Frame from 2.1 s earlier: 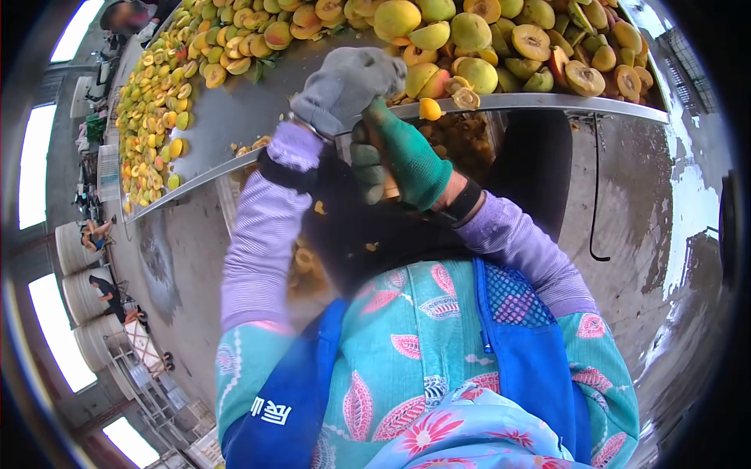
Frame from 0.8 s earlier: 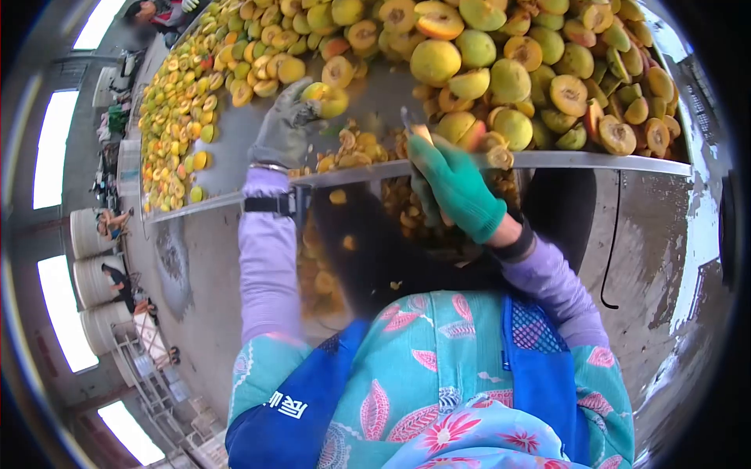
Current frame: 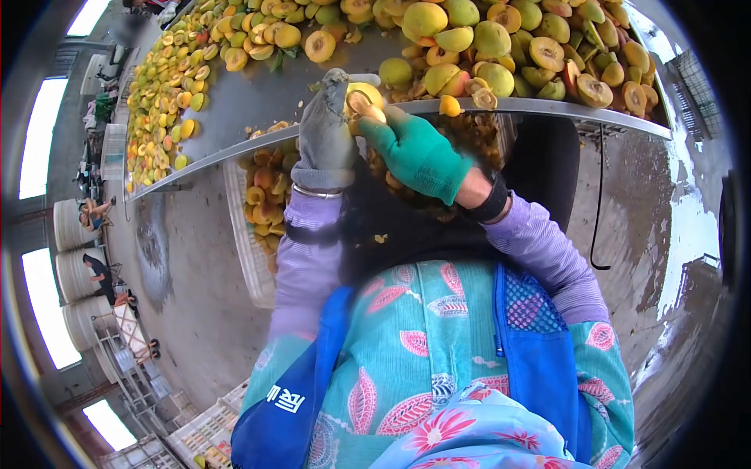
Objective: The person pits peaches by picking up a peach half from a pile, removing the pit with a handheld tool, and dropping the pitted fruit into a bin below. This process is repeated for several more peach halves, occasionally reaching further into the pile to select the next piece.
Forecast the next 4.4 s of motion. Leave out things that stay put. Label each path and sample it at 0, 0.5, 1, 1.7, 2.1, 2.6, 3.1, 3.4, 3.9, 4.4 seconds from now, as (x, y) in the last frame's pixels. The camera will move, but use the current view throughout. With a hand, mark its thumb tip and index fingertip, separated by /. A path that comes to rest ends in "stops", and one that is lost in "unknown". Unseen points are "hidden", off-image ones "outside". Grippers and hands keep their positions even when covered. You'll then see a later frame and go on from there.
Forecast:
wooden-handled pitting tool: (371, 114) (380, 121) (402, 156) (428, 166) (444, 120) (400, 107) (395, 115) (396, 112) (408, 156) (396, 150)
yellow-green peach half: (364, 101) (381, 104) (395, 93) hidden hidden hidden hidden hidden hidden hidden
yellow-green peach half: (397, 73) (397, 73) (397, 73) (397, 73) (385, 46) (382, 94) (385, 95) (394, 89) (412, 95) (375, 97)
left hand: (349, 84)/(371, 85) (383, 76)/(387, 69) (392, 57)/(413, 75) (267, 152)/(256, 150) (382, 46)/(396, 38) (347, 64)/(391, 72) (357, 59)/(392, 72) (378, 47)/(405, 69) (426, 74)/(435, 71) (372, 60)/(393, 81)
right hand: (365, 125)/(371, 129) (371, 121)/(372, 152) (390, 100)/(382, 132) (416, 122)/(405, 151) (436, 102)/(433, 128) (395, 112)/(399, 121) (388, 119)/(396, 133) (388, 112)/(387, 137) (406, 105)/(386, 137) (385, 107)/(382, 137)

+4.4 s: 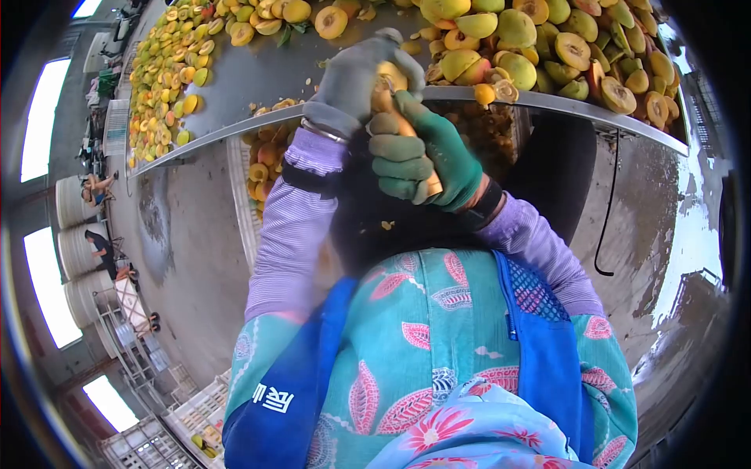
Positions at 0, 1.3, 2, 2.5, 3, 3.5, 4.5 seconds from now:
wooden-handled pitting tool: (410, 141) (391, 86) (421, 126) (443, 129) outside outside (536, 16)
yellow peach half: (331, 22) (380, 71) (412, 69) hidden hidden hidden hidden
left hand: (389, 42)/(410, 65) (362, 46)/(384, 49) (417, 40)/(433, 61) (258, 140)/(246, 137) unknown
right hand: (400, 93)/(395, 126) (387, 92)/(395, 101) (412, 80)/(405, 111) (432, 83)/(422, 115) unknown

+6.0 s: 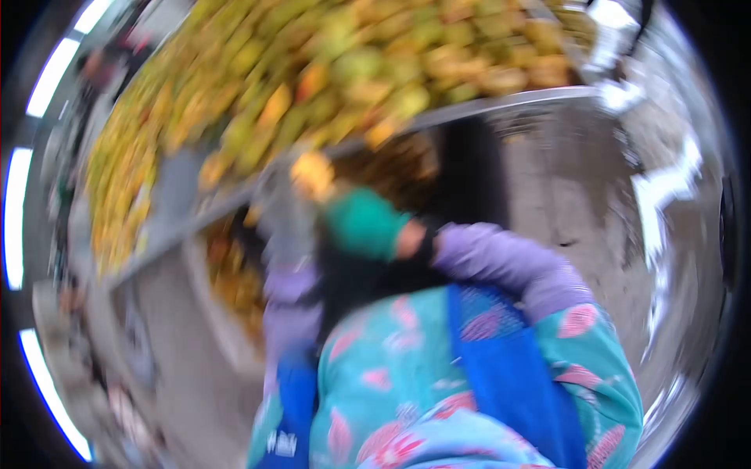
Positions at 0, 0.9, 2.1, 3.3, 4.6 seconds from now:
wooden-handled pitting tool: hidden (337, 216) (284, 214) (279, 170) (300, 202)
orange-fleshed peach half: (312, 175) (317, 154) (262, 177) hidden hidden
orange-fleshed peach half: (212, 171) (212, 171) (212, 171) (268, 161) (281, 155)
left hand: (294, 179)/(286, 158) (296, 123)/(315, 127) (228, 161)/(262, 157) (266, 161)/(258, 146) (256, 128)/(285, 132)
right hand: (323, 221)/(315, 208) (316, 168)/(315, 204) (279, 189)/(286, 216) (275, 177)/(292, 186) (290, 166)/(286, 199)

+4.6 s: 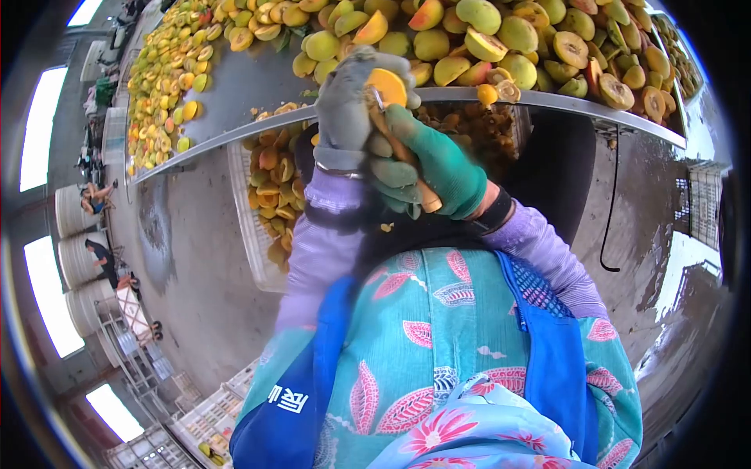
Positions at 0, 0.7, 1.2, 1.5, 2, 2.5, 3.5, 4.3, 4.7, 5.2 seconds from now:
wooden-handled pitting tool: (401, 152) (395, 157) (435, 148) (444, 143) (391, 90) (379, 99) (409, 136) (377, 89) (380, 92) (395, 104)
orange-fleshed peach half: (385, 89) (355, 103) (273, 180) hidden hidden hidden hidden hidden hidden hidden
yellow-green peach half: (327, 72) (327, 72) (327, 72) (327, 72) (328, 57) (363, 85) (383, 80) hidden hidden hidden
yellow-green peach half: (305, 64) (305, 64) (305, 64) (305, 64) (305, 64) (305, 64) (305, 64) (317, 72) (362, 79) (374, 84)
left hand: (363, 52)/(394, 65) (325, 74)/(362, 76) (248, 159)/(268, 156) (247, 191)/(235, 194) (330, 55)/(331, 34) (341, 69)/(363, 64) (363, 40)/(394, 54) (299, 64)/(322, 54) (365, 70)/(362, 60) (377, 70)/(373, 58)
right hand: (398, 108)/(388, 146) (381, 117)/(392, 153) (430, 111)/(419, 141) (436, 112)/(429, 144) (388, 99)/(394, 105) (375, 110)/(386, 106) (403, 94)/(406, 129) (371, 93)/(379, 111) (373, 99)/(387, 108) (371, 105)/(364, 129)

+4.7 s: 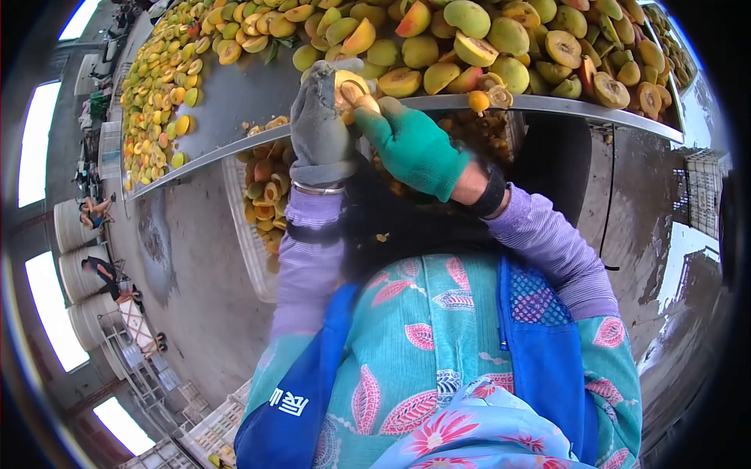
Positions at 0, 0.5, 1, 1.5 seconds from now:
wooden-handled pitting tool: (367, 107) (383, 120) (404, 137) (428, 129)
yellow-green peach half: (350, 93) (365, 94) (401, 60) (402, 52)
left hand: (351, 84)/(349, 73) (364, 82)/(360, 70) (397, 27)/(414, 54) (386, 18)/(409, 35)
right hand: (361, 115)/(376, 122) (360, 120)/(354, 144) (399, 76)/(394, 139) (399, 67)/(405, 112)

